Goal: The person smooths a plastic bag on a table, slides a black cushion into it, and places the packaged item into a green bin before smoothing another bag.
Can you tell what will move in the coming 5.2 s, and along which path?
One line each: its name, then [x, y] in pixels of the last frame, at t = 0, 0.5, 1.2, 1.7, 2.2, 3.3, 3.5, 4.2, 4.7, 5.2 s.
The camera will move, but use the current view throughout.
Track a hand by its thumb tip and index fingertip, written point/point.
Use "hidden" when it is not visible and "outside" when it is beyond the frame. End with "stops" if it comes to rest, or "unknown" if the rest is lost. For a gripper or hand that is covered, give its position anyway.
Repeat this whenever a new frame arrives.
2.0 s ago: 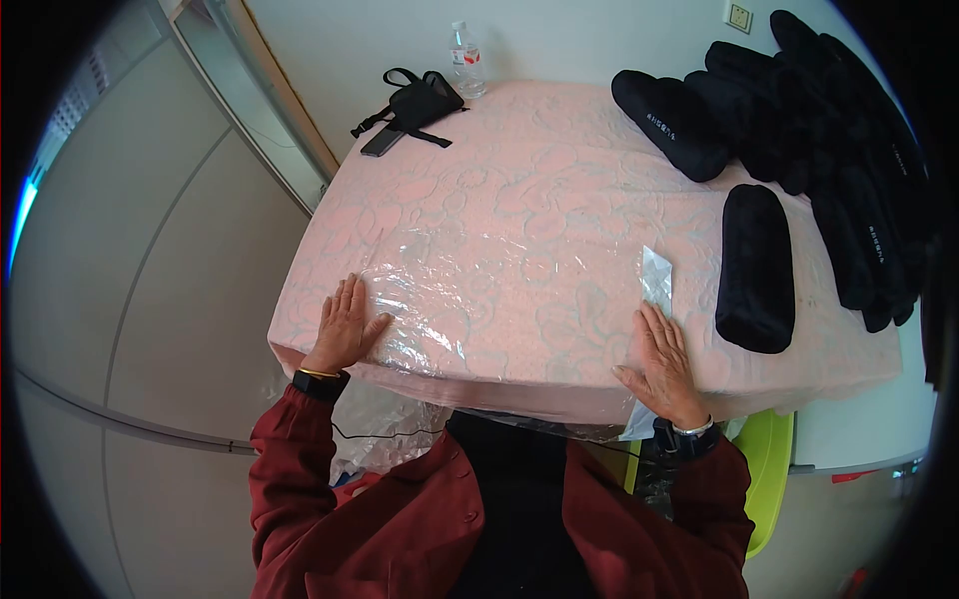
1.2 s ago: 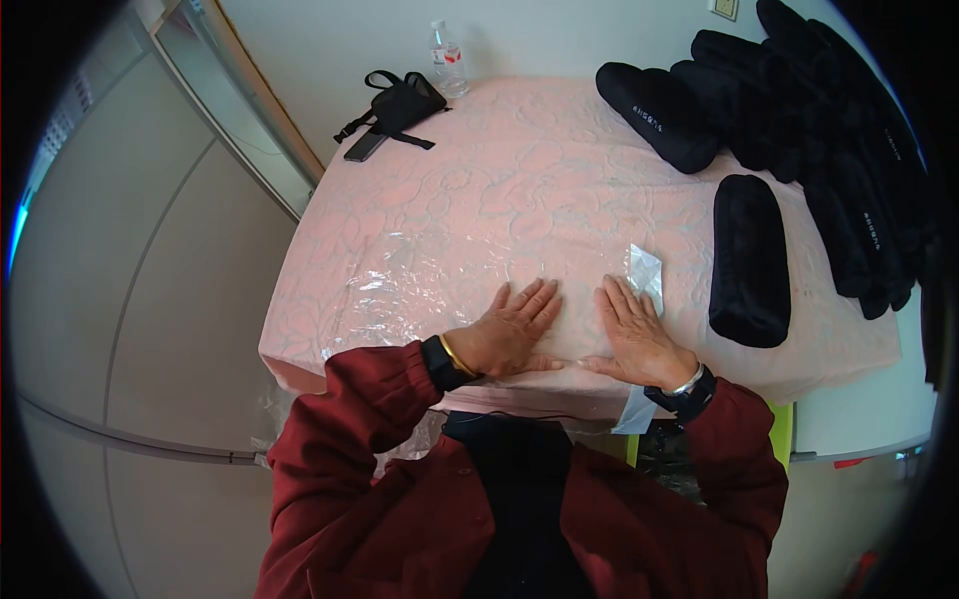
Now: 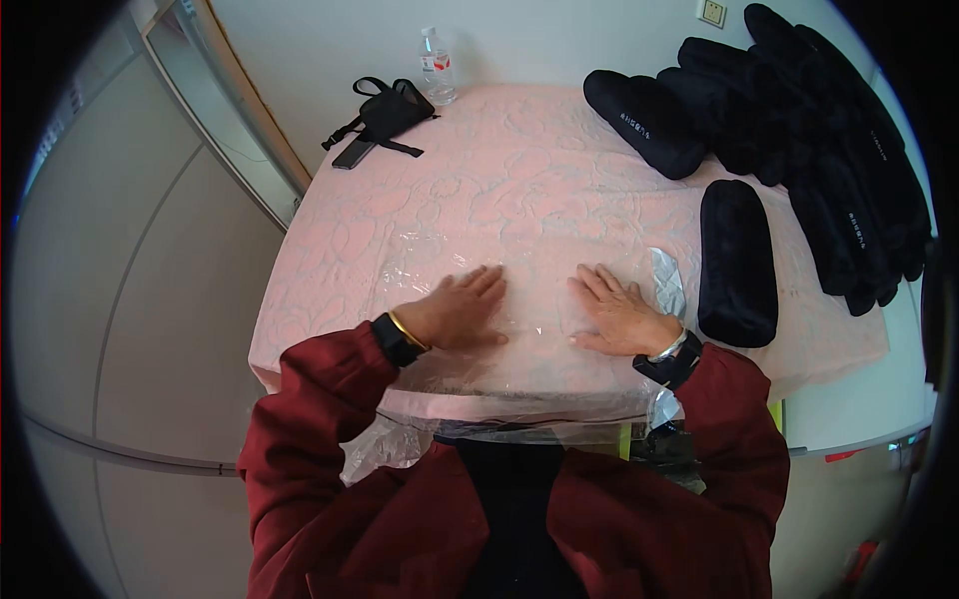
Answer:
clear plastic bag with white handle strip: [521, 328] [517, 326] [520, 312] [532, 340] [489, 142] [500, 206] [499, 203] [493, 211] [500, 230] [469, 232]
left hand: [498, 342]/[502, 280] [419, 285]/[410, 235] [418, 284]/[439, 236] [428, 288]/[437, 265] [309, 146]/[294, 138] [398, 298]/[389, 266] [565, 300]/[554, 230] [384, 268]/[355, 231] [331, 274]/[313, 237] [328, 272]/[330, 254]
right hand: [577, 340]/[580, 279] [620, 287]/[629, 246] [623, 281]/[632, 250] [649, 289]/[651, 281] [724, 183]/[721, 172] [653, 321]/[651, 299] [609, 297]/[609, 257] [583, 331]/[600, 253] [611, 349]/[609, 277] [653, 299]/[660, 250]

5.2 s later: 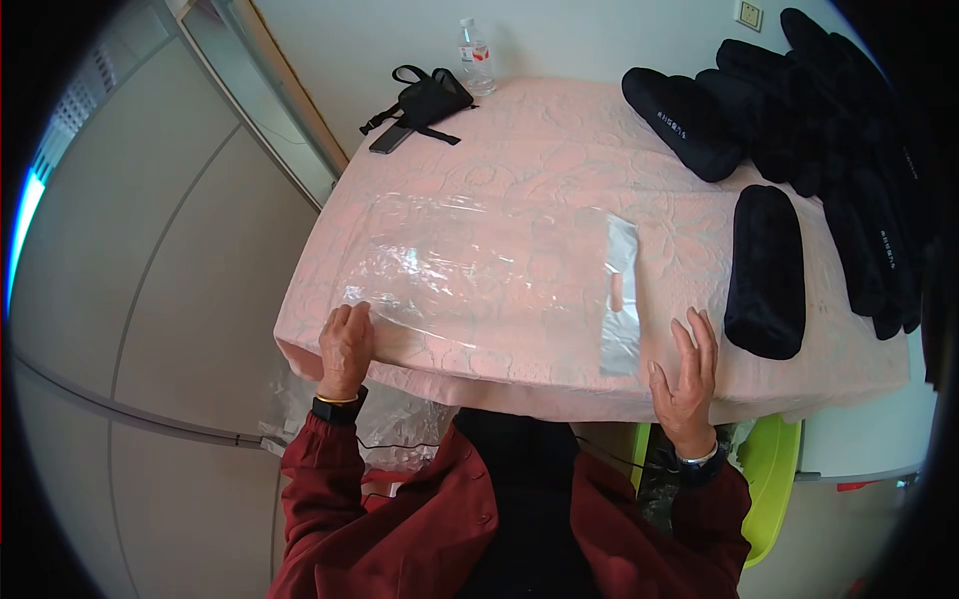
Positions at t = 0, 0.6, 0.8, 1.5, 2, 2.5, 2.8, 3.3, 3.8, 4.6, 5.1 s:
clear plastic bag with white handle strip: [494, 282] [543, 279] [549, 276] [529, 284] [532, 283] [539, 268] [531, 281] [532, 300] [540, 281] [526, 312] [529, 299]
left hand: [365, 317]/[366, 302] [555, 415]/[574, 394] [457, 334]/[452, 305] [406, 368]/[400, 343] [530, 412]/[535, 338] [470, 380]/[453, 300] [470, 403]/[447, 325] [494, 424]/[465, 344] [499, 386]/[477, 303] [526, 431]/[503, 346] [496, 368]/[468, 298]
right hand: [659, 365]/[671, 323] [586, 366]/[593, 328] [600, 363]/[605, 330] [622, 346]/[619, 319] [564, 410]/[576, 345] [599, 391]/[607, 318] [598, 411]/[612, 340] [567, 420]/[587, 354] [595, 394]/[608, 320] [558, 418]/[584, 351] [577, 398]/[607, 317]

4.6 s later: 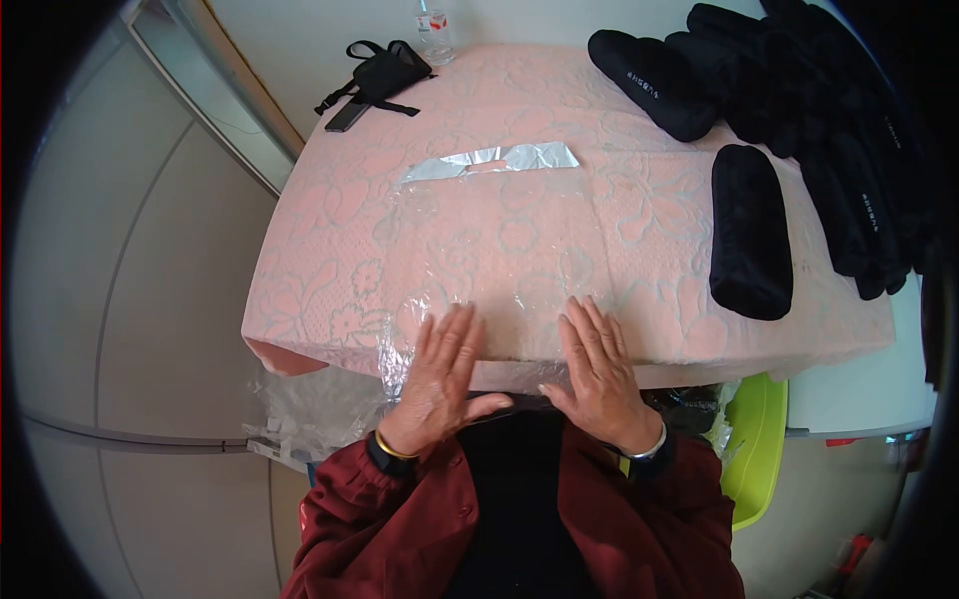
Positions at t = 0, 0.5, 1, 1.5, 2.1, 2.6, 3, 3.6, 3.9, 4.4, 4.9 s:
clear plastic bag with white handle strip: [498, 280] [499, 268] [498, 300] [504, 297] [500, 295] [506, 306] [507, 298] [509, 304] [509, 304] [503, 307] [504, 294]
left hand: [509, 408]/[477, 318] [470, 342]/[434, 269] [450, 398]/[402, 330] [543, 386]/[523, 306] [430, 335]/[388, 280] [432, 352]/[392, 293] [496, 376]/[472, 302] [415, 343]/[377, 288] [417, 354]/[380, 298] [421, 361]/[380, 302] [415, 372]/[368, 298]
right hand: [542, 391]/[565, 317] [559, 368]/[586, 279] [585, 424]/[615, 346] [532, 371]/[553, 296] [583, 366]/[613, 293] [593, 372]/[626, 298] [569, 368]/[591, 291] [601, 333]/[631, 275] [598, 327]/[620, 274] [602, 288]/[614, 276] [601, 275]/[607, 276]

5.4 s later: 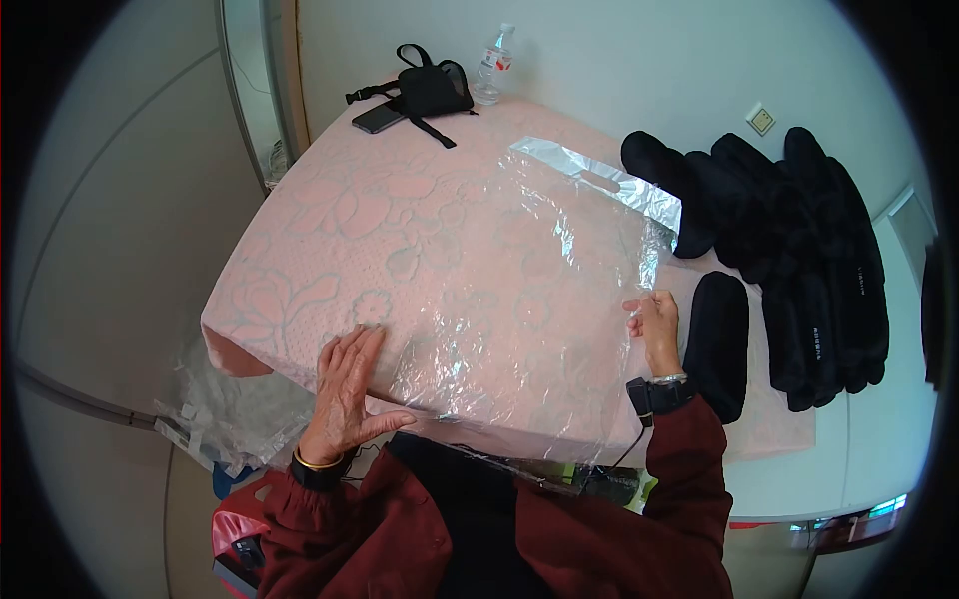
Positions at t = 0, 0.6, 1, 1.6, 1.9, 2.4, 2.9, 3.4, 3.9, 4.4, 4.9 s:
clear plastic bag with white handle strip: [539, 311] [514, 317] [528, 319] [521, 315] [526, 320] [525, 321] [529, 315] [530, 315] [530, 311] [535, 306] [538, 307]
left hand: [415, 426]/[379, 332] [423, 443]/[396, 345] [437, 445]/[447, 388] [415, 417]/[436, 400] [418, 430]/[441, 414] [410, 426]/[434, 417] [421, 414]/[437, 399] [473, 449]/[491, 412] [479, 439]/[463, 376] [517, 454]/[520, 392] [501, 423]/[501, 375]
right hand: [642, 292]/[640, 296] [614, 373]/[617, 351] [576, 462]/[585, 444] [520, 486]/[520, 460] [526, 456]/[546, 412] [578, 466]/[585, 410] [566, 474]/[557, 476] [543, 474]/[554, 452] [531, 456]/[553, 412] [533, 439]/[560, 389] [534, 413]/[556, 367]

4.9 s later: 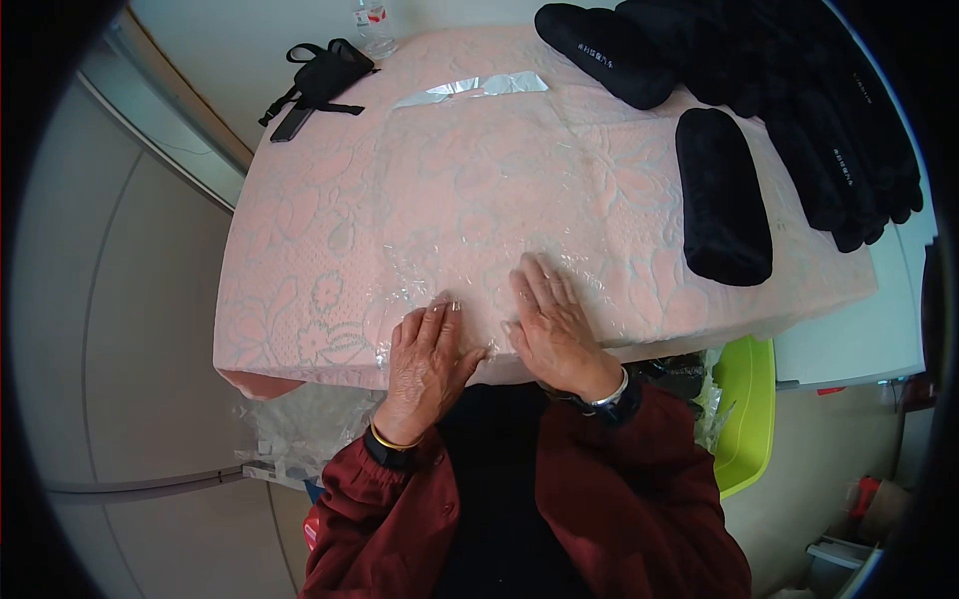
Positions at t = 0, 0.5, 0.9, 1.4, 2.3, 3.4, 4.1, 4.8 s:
clear plastic bag with white handle strip: [487, 219] [477, 224] [473, 219] [485, 237] [491, 232] [491, 250] [487, 244] [471, 247]
left hand: [476, 354]/[453, 305] [518, 344]/[497, 289] [449, 317]/[409, 266] [456, 345]/[420, 293] [457, 337]/[422, 278] [370, 320]/[393, 322] [413, 367]/[415, 349] [387, 349]/[391, 347]
right hand: [507, 333]/[512, 275] [513, 327]/[525, 268] [535, 318]/[560, 256] [544, 360]/[566, 300] [529, 333]/[557, 268] [532, 375]/[524, 349] [545, 338]/[538, 311] [543, 352]/[532, 330]

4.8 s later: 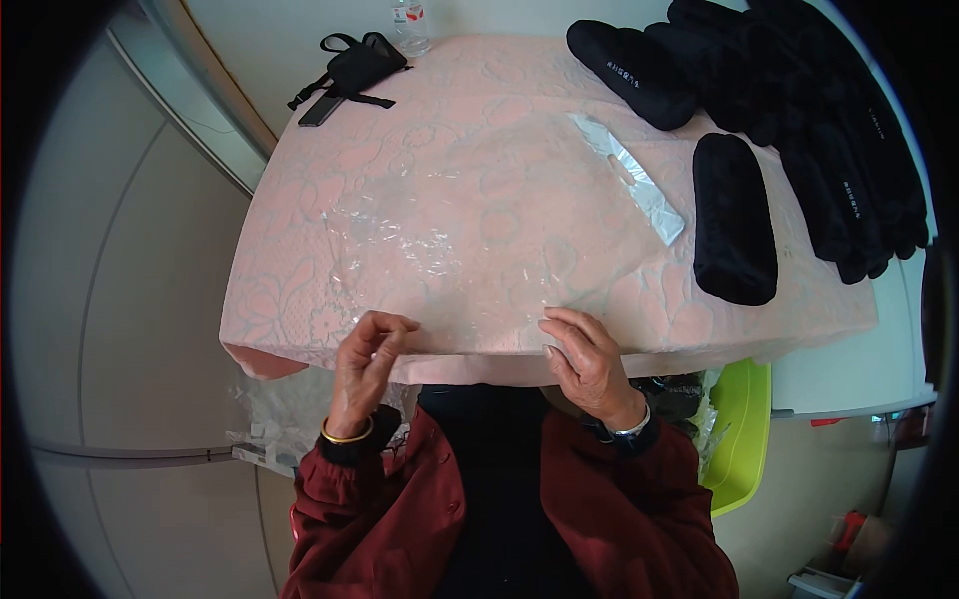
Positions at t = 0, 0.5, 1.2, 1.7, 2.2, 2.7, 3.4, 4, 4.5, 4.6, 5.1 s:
clear plastic bag with white handle strip: [494, 243] [449, 249] [427, 248] [444, 250] [444, 254] [430, 234] [483, 244] [490, 221] stops
left hand: [402, 334]/[406, 332] [312, 308]/[290, 276] [400, 314]/[369, 266] [311, 298]/[285, 270] [334, 339]/[300, 301] [356, 357]/[354, 338] [506, 357]/[509, 316] [466, 337]/[438, 275] [385, 331]/[346, 278] [385, 339]/[353, 285] [397, 359]/[385, 337]
right hand: [553, 351]/[545, 328] [591, 310]/[587, 288] [542, 332]/[550, 268] [555, 342]/[564, 278] [588, 350]/[584, 330] [560, 342]/[566, 305] [562, 299]/[549, 262] [524, 366]/[544, 275] [577, 356]/[608, 281] [585, 354]/[612, 288] [728, 296]/[758, 266]

